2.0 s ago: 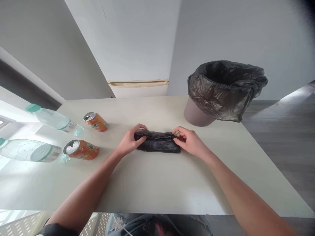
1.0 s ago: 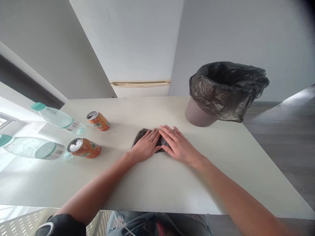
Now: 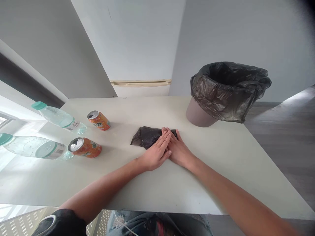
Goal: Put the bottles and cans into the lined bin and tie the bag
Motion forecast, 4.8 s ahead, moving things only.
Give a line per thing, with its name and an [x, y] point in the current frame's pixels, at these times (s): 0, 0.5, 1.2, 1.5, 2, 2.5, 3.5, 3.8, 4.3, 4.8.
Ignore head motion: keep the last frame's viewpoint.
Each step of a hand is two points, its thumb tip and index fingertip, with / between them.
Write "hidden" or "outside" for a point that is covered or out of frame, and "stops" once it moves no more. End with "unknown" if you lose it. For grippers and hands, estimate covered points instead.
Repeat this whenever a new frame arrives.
folded black plastic bag: [153, 138] [153, 137] [156, 139] [156, 139] [156, 139] [156, 139] [156, 139] [155, 140] [160, 141] [160, 141]
left hand: [171, 152]/[173, 133] [165, 145]/[163, 131] [158, 140]/[156, 128] stops

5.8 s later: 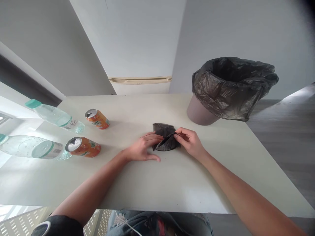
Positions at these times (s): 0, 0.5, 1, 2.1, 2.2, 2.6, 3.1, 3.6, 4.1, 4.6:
left hand: [161, 161]/[165, 144] [156, 135]/[149, 142] [157, 140]/[162, 133] [158, 143]/[162, 131] stops
right hand: [174, 135]/[174, 139] [170, 137]/[169, 129] [169, 136]/[171, 127] [165, 143]/[161, 129] [165, 143]/[161, 129] [159, 147]/[156, 129] [160, 147]/[157, 131] [162, 142]/[161, 127] stops

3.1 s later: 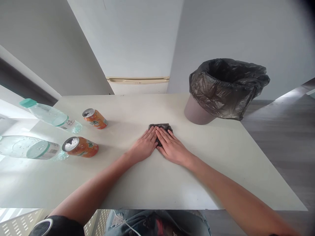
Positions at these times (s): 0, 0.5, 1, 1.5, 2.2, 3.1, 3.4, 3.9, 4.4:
folded black plastic bag: [160, 134] [160, 135] [159, 135] [159, 135] [160, 132] [159, 135] [160, 139] [164, 140] [160, 141]
left hand: [157, 143]/[159, 131] [157, 143]/[160, 130] [158, 143]/[158, 131] [158, 143]/[159, 130] [154, 136]/[157, 134] [152, 136]/[155, 132] [152, 134]/[155, 132] [159, 145]/[166, 134] [159, 145]/[163, 134]
right hand: [158, 146]/[155, 130] [160, 142]/[159, 127] [160, 142]/[159, 128] [160, 141]/[159, 128] [167, 138]/[163, 134] [168, 137]/[165, 133] [168, 137]/[164, 134] [168, 136]/[167, 136] [160, 146]/[155, 132]

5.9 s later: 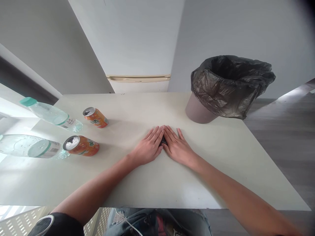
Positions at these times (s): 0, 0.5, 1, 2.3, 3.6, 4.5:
left hand: [162, 146]/[166, 130] [164, 154]/[166, 136] [155, 138]/[161, 132] [159, 140]/[158, 138] [157, 139]/[159, 141] [145, 128]/[148, 132]
right hand: [163, 143]/[161, 129] [171, 135]/[167, 124] [174, 134]/[170, 133] [167, 138]/[167, 133] [165, 141]/[161, 141] [162, 144]/[155, 134]

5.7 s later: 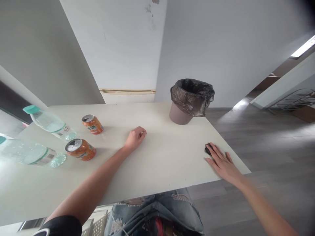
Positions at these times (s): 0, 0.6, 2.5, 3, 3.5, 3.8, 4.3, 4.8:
mauve bin with black liner: [189, 102] [188, 102] [130, 120] stops
clear plastic bottle with teal cap: [31, 153] [31, 153] outside [130, 90] [129, 98] [128, 101] [127, 106] [127, 106]
clear plastic bottle with teal cap: [51, 123] [51, 123] [51, 123] [51, 123] [51, 123] [51, 123] [51, 123] [2, 98]
left hand: [144, 133]/[145, 136] [159, 159]/[144, 154] unknown
right hand: [206, 160]/[206, 147] [193, 104]/[197, 95] outside [133, 71]/[132, 59] [130, 105]/[124, 104] [127, 102]/[123, 99] [21, 113]/[9, 104] outside

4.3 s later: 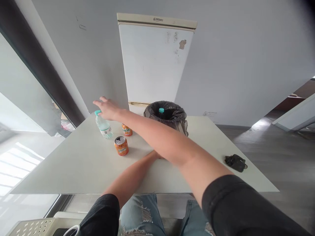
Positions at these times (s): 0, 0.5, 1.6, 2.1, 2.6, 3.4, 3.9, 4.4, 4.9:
clear plastic bottle with teal cap: [104, 126] [108, 103] hidden [175, 118] stops
orange soda can: [122, 146] [122, 146] [122, 146] [122, 148] [149, 97] hidden hidden hidden hidden
orange soda can: [127, 130] [127, 130] [127, 130] [127, 130] [127, 130] [127, 130] [128, 130] [162, 103] [160, 111]
right hand: [101, 112]/[96, 107] [118, 89]/[111, 87] [172, 118]/[171, 114] [115, 149]/[119, 140] [150, 101]/[151, 94] [134, 117]/[132, 115] [126, 126]/[127, 126] [159, 95]/[162, 88] [157, 113]/[160, 108]

